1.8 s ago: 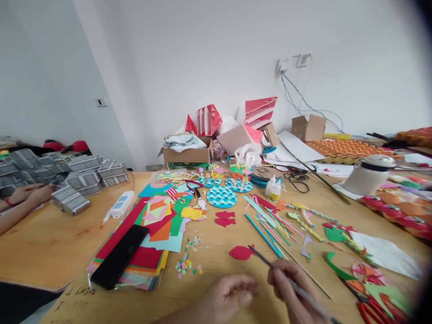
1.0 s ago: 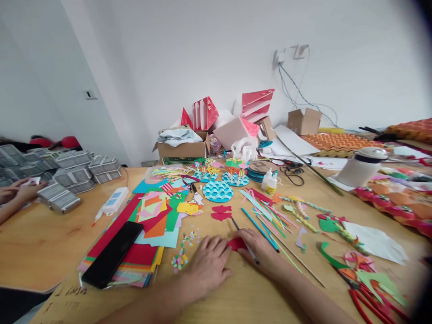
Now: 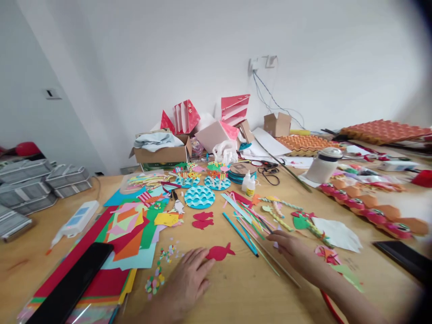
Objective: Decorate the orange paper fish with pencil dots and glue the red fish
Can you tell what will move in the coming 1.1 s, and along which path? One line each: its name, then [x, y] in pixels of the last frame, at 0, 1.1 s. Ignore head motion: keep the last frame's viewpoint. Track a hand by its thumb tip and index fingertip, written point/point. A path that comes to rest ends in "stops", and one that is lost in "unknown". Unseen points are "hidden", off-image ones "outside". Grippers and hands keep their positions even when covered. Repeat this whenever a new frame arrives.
left hand: [204, 278]/[215, 263] [205, 288]/[211, 285]
right hand: [276, 246]/[263, 245] [242, 236]/[240, 244]

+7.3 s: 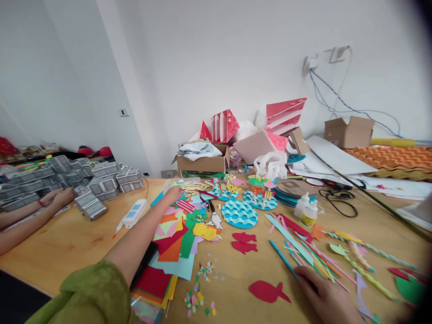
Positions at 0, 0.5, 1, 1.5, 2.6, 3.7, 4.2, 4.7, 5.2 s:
left hand: [186, 192]/[185, 189] [205, 244]/[215, 233] [211, 246]/[219, 238] outside outside/[270, 310] outside outside outside outside
right hand: [298, 277]/[292, 277] [301, 276]/[293, 276] [301, 277]/[292, 278] [319, 272]/[311, 273] outside [320, 270]/[322, 282] unknown

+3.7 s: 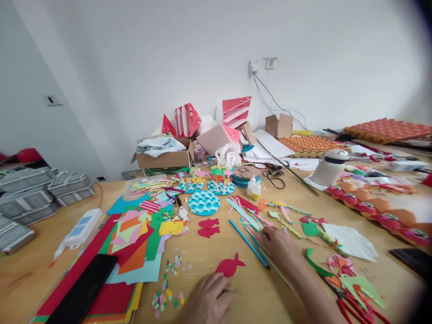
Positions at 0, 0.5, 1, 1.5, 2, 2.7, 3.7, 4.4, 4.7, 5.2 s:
left hand: [230, 307]/[232, 297] [233, 295]/[229, 294] [233, 293]/[228, 293] [231, 290]/[227, 292] [231, 305]/[231, 294] [228, 301]/[232, 281] [213, 296]/[228, 279] [223, 297]/[230, 281] stops

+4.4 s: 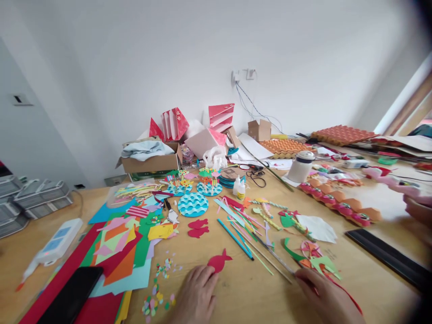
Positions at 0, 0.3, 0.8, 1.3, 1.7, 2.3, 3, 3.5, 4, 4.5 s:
left hand: [214, 293]/[219, 277] [213, 293]/[220, 276] [214, 294]/[219, 277] [220, 292]/[218, 276] [215, 282]/[218, 274] [214, 281]/[217, 275] [219, 294]/[217, 275] [213, 284]/[216, 276] [212, 282]/[216, 275] [217, 291]/[216, 274]
right hand: [296, 277]/[294, 284] [270, 253]/[267, 260] [249, 222]/[246, 225] [247, 221]/[247, 225] [244, 221]/[246, 224] [241, 221]/[244, 224] [251, 221]/[248, 223] [248, 224]/[246, 228] [248, 222]/[246, 226] [247, 218]/[244, 222]

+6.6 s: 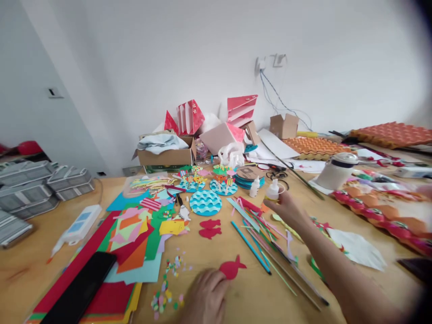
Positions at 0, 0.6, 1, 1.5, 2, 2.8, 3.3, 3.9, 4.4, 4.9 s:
glue bottle with yellow label: hidden [261, 312] [282, 305] [313, 269] [248, 264] [231, 262] [228, 262] [228, 264] [229, 262] [234, 259]
left hand: [222, 298]/[232, 286] [258, 308]/[261, 286] [267, 284]/[270, 269] [204, 289]/[216, 285] [218, 308]/[223, 284] [226, 315]/[228, 283] stops

